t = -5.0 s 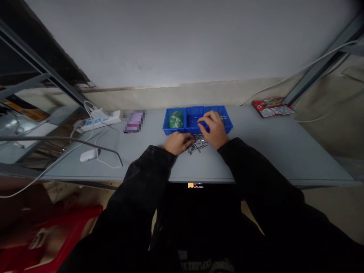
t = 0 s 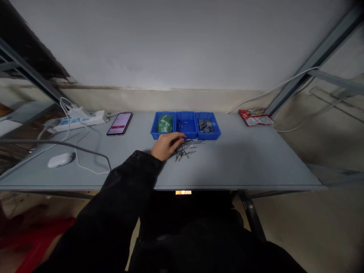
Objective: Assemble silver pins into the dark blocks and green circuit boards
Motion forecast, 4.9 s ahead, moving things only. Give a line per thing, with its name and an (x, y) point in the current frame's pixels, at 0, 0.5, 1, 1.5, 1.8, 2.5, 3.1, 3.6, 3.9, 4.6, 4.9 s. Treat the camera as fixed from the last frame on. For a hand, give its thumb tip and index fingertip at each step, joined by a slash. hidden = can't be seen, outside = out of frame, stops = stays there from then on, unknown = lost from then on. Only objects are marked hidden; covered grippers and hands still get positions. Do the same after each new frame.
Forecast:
thin silver pin: hidden hidden hidden (176, 129) (178, 130) (186, 124) (183, 127) stops

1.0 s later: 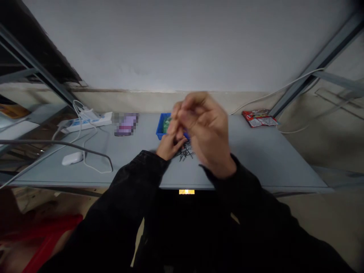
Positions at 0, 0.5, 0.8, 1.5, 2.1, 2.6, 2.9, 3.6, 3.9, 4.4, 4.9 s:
thin silver pin: hidden (180, 129) (182, 131) (189, 125) (186, 128) stops
right hand: (175, 116)/(178, 115) (185, 131)/(183, 131) (186, 130)/(184, 132) (191, 125)/(189, 128) (190, 128)/(187, 130) (189, 128)/(186, 130) (189, 128)/(186, 130) (190, 127)/(186, 128) stops

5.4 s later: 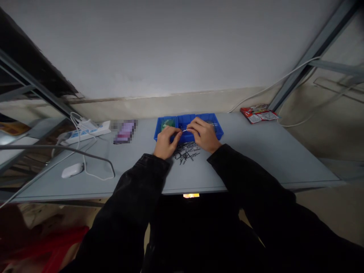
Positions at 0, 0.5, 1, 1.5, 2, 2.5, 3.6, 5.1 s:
left hand: (182, 133)/(182, 135) (182, 133)/(182, 134) (180, 132)/(181, 133) (181, 133)/(182, 134) (184, 135)/(184, 136) (181, 132)/(180, 133) (181, 133)/(181, 134) (165, 146)/(165, 146)
right hand: (189, 128)/(186, 130) (188, 128)/(187, 130) (189, 127)/(187, 130) (186, 131)/(185, 132) (184, 129)/(189, 138) (187, 128)/(186, 131) (189, 128)/(187, 132) (191, 125)/(192, 127)

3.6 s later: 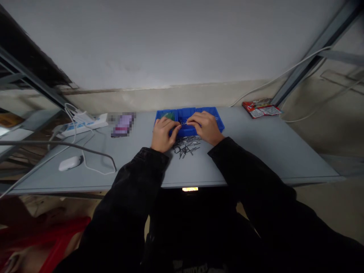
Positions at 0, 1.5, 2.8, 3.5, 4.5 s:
left hand: (181, 128)/(181, 129) (165, 140)/(165, 141) (178, 125)/(179, 125) (186, 126)/(186, 127) (184, 127)/(183, 128)

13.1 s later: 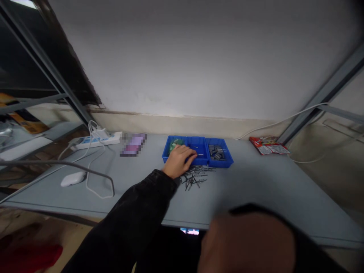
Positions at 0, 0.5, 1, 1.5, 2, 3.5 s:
right hand: (197, 248)/(202, 253) (198, 154)/(196, 153) stops

